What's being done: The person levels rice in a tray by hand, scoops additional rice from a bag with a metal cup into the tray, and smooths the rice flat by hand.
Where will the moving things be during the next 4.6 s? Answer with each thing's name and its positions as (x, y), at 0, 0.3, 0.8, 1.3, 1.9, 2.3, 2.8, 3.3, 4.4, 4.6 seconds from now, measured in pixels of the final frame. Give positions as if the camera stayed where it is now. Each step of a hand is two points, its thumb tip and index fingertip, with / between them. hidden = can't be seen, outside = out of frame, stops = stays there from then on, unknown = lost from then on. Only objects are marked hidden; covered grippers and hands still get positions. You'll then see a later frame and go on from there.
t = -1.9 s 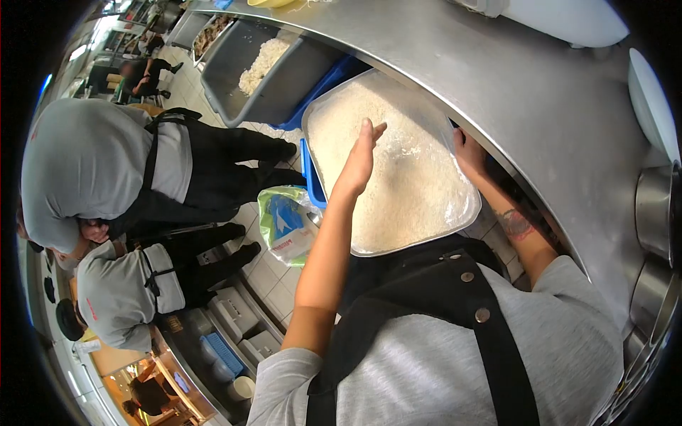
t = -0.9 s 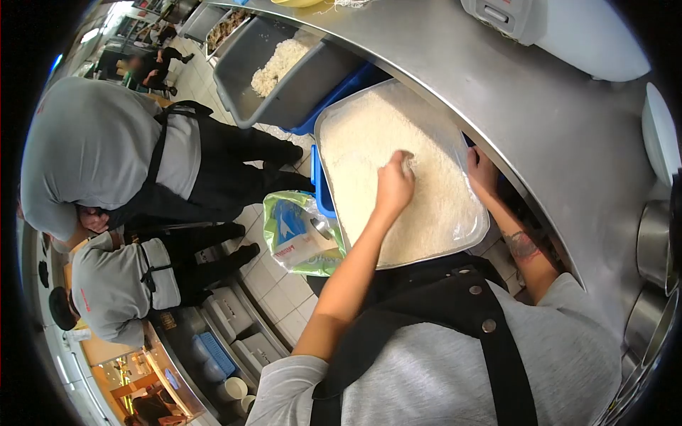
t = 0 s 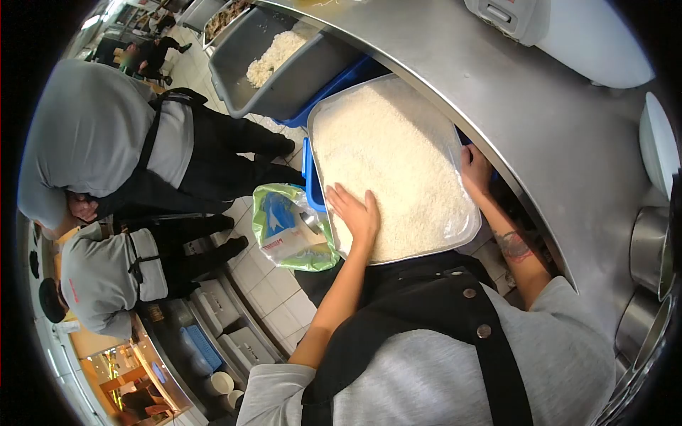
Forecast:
left hand: (370, 192)/(337, 182) (393, 172)/(377, 149) (397, 218)/(403, 192) (383, 198)/(387, 186) (377, 216)/(379, 187) (363, 204)/(362, 195) (371, 238)/(359, 209) (353, 254)/(350, 204) (400, 188)/(406, 177) (381, 189)/(381, 184)

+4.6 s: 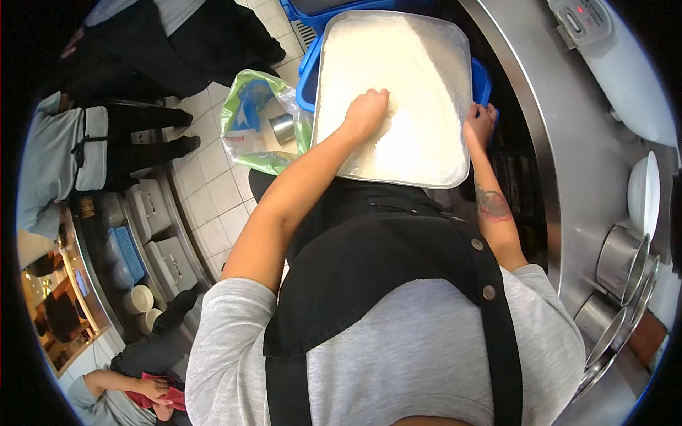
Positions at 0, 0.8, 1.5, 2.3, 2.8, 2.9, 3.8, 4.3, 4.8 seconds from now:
left hand: (381, 106)/(383, 102) (400, 72)/(409, 62) (405, 124)/(411, 119) (388, 79)/(377, 55) (401, 70)/(411, 61) (401, 50)/(409, 38) (397, 85)/(400, 81) (390, 22)/(394, 11) (384, 36)/(362, 17)

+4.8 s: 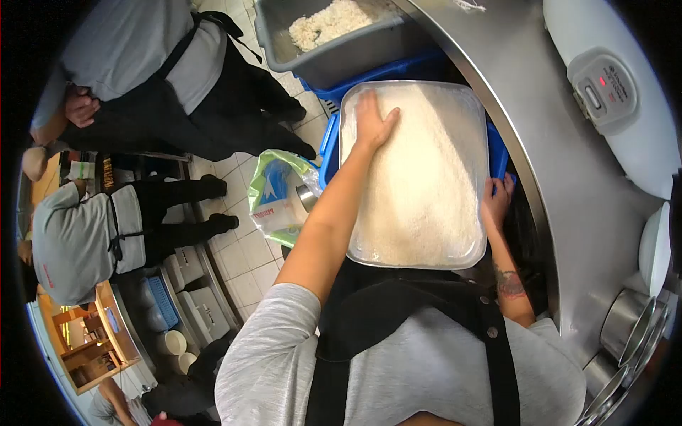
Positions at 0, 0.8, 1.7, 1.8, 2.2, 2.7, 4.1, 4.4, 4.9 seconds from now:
rectangular metal tray: (413, 175) (413, 175) (411, 171) (410, 168) (407, 186) (408, 199) (412, 182) (420, 165) (414, 159)
left hand: (398, 112)/(374, 91) (398, 113)/(412, 97) (346, 165)/(337, 158) (340, 167)/(338, 160) (328, 180)/(331, 174) (329, 188)/(333, 193) (332, 205)/(330, 195) (330, 202)/(318, 183) (300, 220)/(279, 205)
right hand: (488, 179)/(491, 181) (487, 177)/(490, 179) (485, 172)/(487, 175) (483, 169)/(486, 173) (483, 188)/(485, 191) (476, 218)/(481, 218) (486, 201)/(488, 187) (498, 200)/(504, 182) (494, 180)/(499, 171)

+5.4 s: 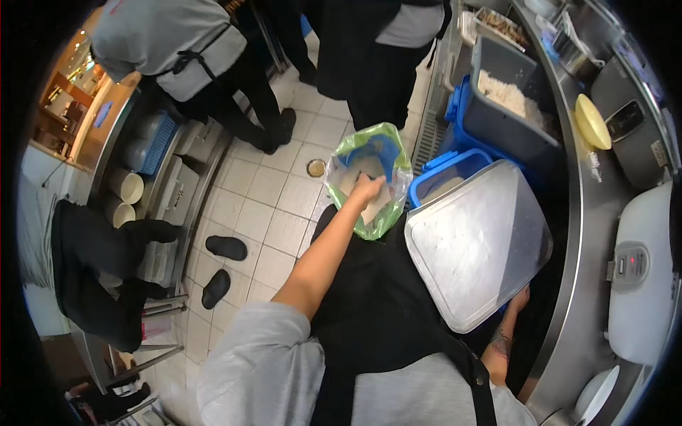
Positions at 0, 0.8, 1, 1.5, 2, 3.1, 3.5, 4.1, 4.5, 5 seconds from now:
metal cup: (365, 179) (365, 183) (365, 180) (361, 175) (370, 200) (374, 171) (456, 190) (536, 207) (489, 162) (363, 177)
left hand: (384, 177)/(365, 177) (351, 183)/(349, 192) (350, 180)/(343, 188) (369, 184)/(371, 173) (375, 201)/(378, 195) (359, 178)/(364, 164) (444, 195)/(455, 171) (511, 198)/(545, 198) (467, 175)/(472, 142) (355, 177)/(350, 171)
right hand: (529, 280)/(522, 281) (521, 291)/(523, 287) (523, 291)/(524, 287) (521, 295)/(522, 291) (524, 291)/(523, 286) (513, 276)/(528, 274) (526, 281)/(531, 283) unknown

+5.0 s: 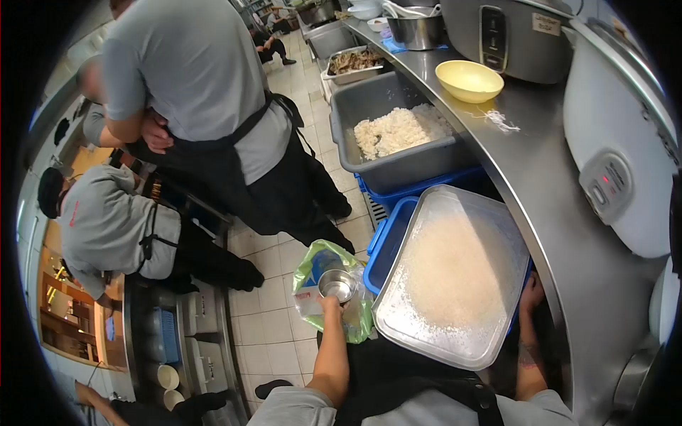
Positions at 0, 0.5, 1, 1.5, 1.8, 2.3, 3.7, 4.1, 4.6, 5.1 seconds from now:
metal cup: (337, 288) (337, 281) (370, 308) (338, 289) (326, 286) (377, 256) hidden (347, 303) stops
left hand: (330, 292)/(324, 288) (345, 275)/(341, 266) (365, 305)/(369, 296) (330, 299)/(329, 290) (322, 301)/(323, 291) (371, 278)/(363, 245) (338, 281)/(325, 273) (382, 288)/(383, 275) (406, 300)/(394, 277) (433, 248)/(421, 231)
right hand: (533, 276)/(536, 271) (543, 290)/(547, 282) (544, 282)/(543, 278) (534, 270)/(534, 266) (531, 268)/(532, 265) (527, 269)/(536, 267) (524, 267)/(535, 261) (523, 258)/(529, 251) (515, 252)/(521, 242) (517, 255)/(520, 253)

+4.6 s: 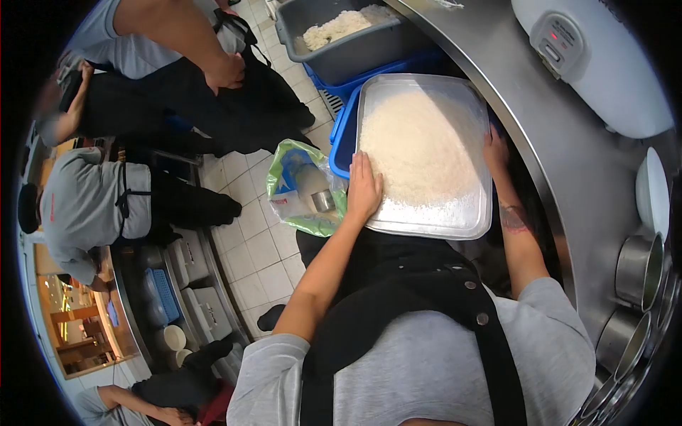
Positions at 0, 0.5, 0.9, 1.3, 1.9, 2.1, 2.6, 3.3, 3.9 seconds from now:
left hand: (379, 175)/(362, 154) (398, 122)/(384, 109) (439, 193)/(441, 161) (440, 172)/(447, 147) (424, 174)/(435, 161) (430, 146)/(445, 132) (398, 168)/(379, 145) (427, 219)/(439, 192) (423, 179)/(429, 165)
right hand: (486, 129)/(491, 121) (488, 133)/(491, 133) (488, 133)/(492, 136) (488, 135)/(491, 138) (488, 134)/(495, 134) (489, 133)/(498, 131) stops

